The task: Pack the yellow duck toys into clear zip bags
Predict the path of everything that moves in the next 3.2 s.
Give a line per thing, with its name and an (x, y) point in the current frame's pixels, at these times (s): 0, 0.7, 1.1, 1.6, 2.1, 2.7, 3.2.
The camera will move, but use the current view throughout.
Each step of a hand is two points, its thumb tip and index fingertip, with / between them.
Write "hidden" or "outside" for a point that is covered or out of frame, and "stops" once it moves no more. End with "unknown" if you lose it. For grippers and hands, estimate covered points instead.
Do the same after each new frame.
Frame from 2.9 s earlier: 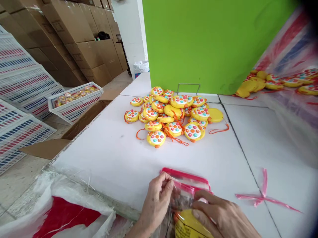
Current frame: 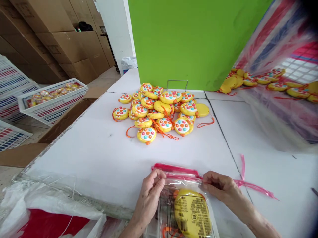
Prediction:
yellow duck toy: (191, 213) (162, 190) (22, 98) hidden hidden hidden hidden
clear plastic bag: (186, 209) (157, 191) (33, 101) hidden hidden hidden hidden
yellow duck toy: (163, 108) (163, 108) (163, 108) (163, 122) (186, 161) (200, 166) (205, 173)
left hand: (165, 177)/(166, 181) (135, 170)/(133, 172) (113, 151)/(111, 145) (154, 157)/(151, 148) (175, 163)/(170, 153) (182, 190)/(185, 194) (182, 201)/(185, 187)
right hand: (200, 183)/(204, 189) (202, 170)/(198, 171) (166, 120)/(161, 115) (166, 125)/(166, 117) (192, 168)/(190, 156) (206, 172)/(204, 159) (213, 175)/(209, 159)

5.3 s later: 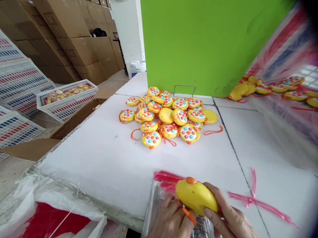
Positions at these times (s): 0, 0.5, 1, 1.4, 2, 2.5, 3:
yellow duck toy: hidden hidden (190, 231) (184, 228) (197, 224) (197, 224) (201, 226)
clear plastic bag: (184, 219) (186, 224) (186, 220) (183, 220) (194, 218) (195, 217) (196, 222)
pink seal strip: hidden hidden (187, 197) (207, 197) (238, 197) (264, 197) (264, 197)
left hand: (190, 215)/(194, 218) (169, 193)/(169, 199) (178, 190)/(177, 199) (183, 197)/(187, 209) (176, 187)/(174, 194) (177, 190)/(176, 195) (172, 191)/(174, 200)

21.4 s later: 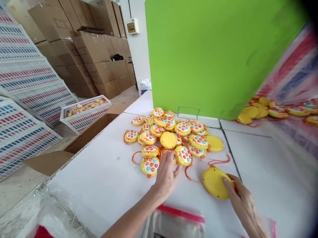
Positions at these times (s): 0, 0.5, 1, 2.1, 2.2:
yellow duck toy: (183, 155) (186, 158) (183, 188) (179, 204) (179, 200)
left hand: (179, 165)/(177, 153) (189, 157)/(187, 148) (183, 181)/(181, 173) (178, 189)/(174, 194) (177, 184)/(175, 191)
right hand: (225, 177)/(223, 177) (206, 176)/(201, 172) (194, 184)/(190, 177) (186, 205)/(187, 184) (182, 213)/(182, 185)

